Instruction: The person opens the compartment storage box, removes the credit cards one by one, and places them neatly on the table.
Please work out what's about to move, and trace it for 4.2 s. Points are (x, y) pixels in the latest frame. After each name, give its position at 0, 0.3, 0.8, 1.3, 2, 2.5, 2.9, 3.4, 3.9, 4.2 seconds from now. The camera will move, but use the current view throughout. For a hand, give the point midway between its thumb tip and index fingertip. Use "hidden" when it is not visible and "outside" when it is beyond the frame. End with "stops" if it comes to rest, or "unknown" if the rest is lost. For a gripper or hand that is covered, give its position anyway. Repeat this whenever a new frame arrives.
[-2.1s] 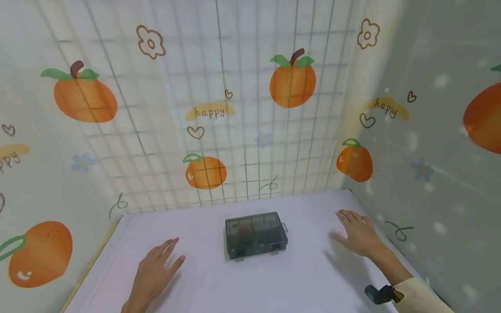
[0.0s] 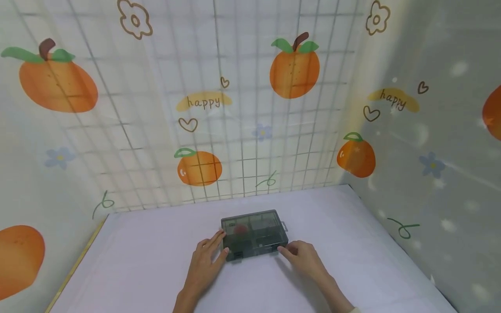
right hand: (279, 250) (276, 250) (276, 249) (274, 247) (275, 252) (278, 254) (260, 258) (243, 257) (238, 255) (237, 254)

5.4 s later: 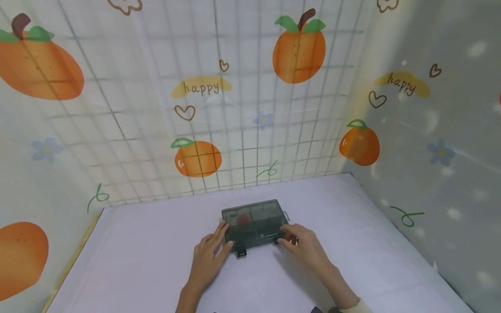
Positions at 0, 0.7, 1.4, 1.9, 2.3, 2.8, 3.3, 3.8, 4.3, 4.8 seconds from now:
dark translucent compartment storage box: (254, 225) (255, 226) (256, 226) (256, 225) (256, 225) (255, 222) (254, 220) (252, 217) stops
right hand: (277, 236) (285, 229) (286, 222) (285, 211) (283, 202) (279, 188) (276, 178) (271, 169) (267, 166) (269, 177)

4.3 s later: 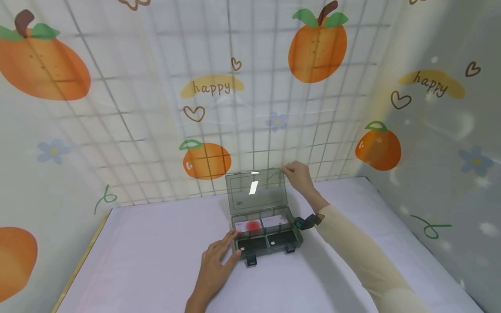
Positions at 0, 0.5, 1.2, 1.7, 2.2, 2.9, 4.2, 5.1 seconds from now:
right hand: (279, 168) (280, 180) (279, 186) (282, 190) (278, 188) (266, 213) (264, 225) (263, 224)

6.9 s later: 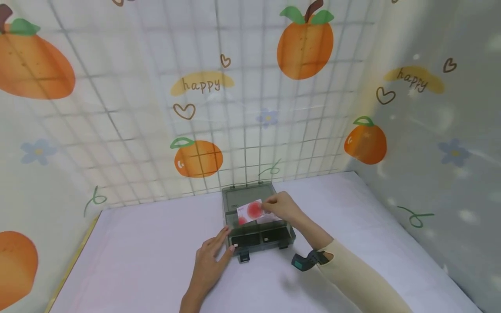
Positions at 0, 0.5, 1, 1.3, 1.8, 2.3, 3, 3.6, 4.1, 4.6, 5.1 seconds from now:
white card with red circles: (250, 212) (257, 221) (256, 241) (255, 252) (253, 267) (254, 271) stops
right hand: (260, 208) (267, 217) (267, 236) (267, 247) (262, 261) (265, 267) (266, 268) (265, 269) (266, 269) (266, 256) (266, 236)

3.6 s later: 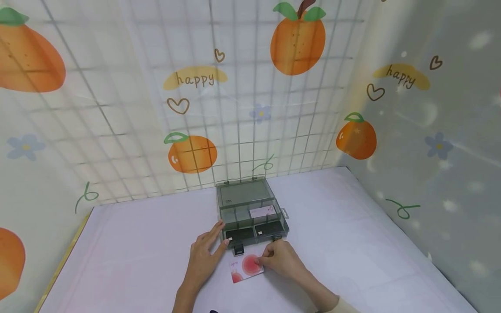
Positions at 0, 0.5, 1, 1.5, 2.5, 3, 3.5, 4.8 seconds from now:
right hand: (259, 262) (260, 262) (260, 250) (260, 230) (251, 233) stops

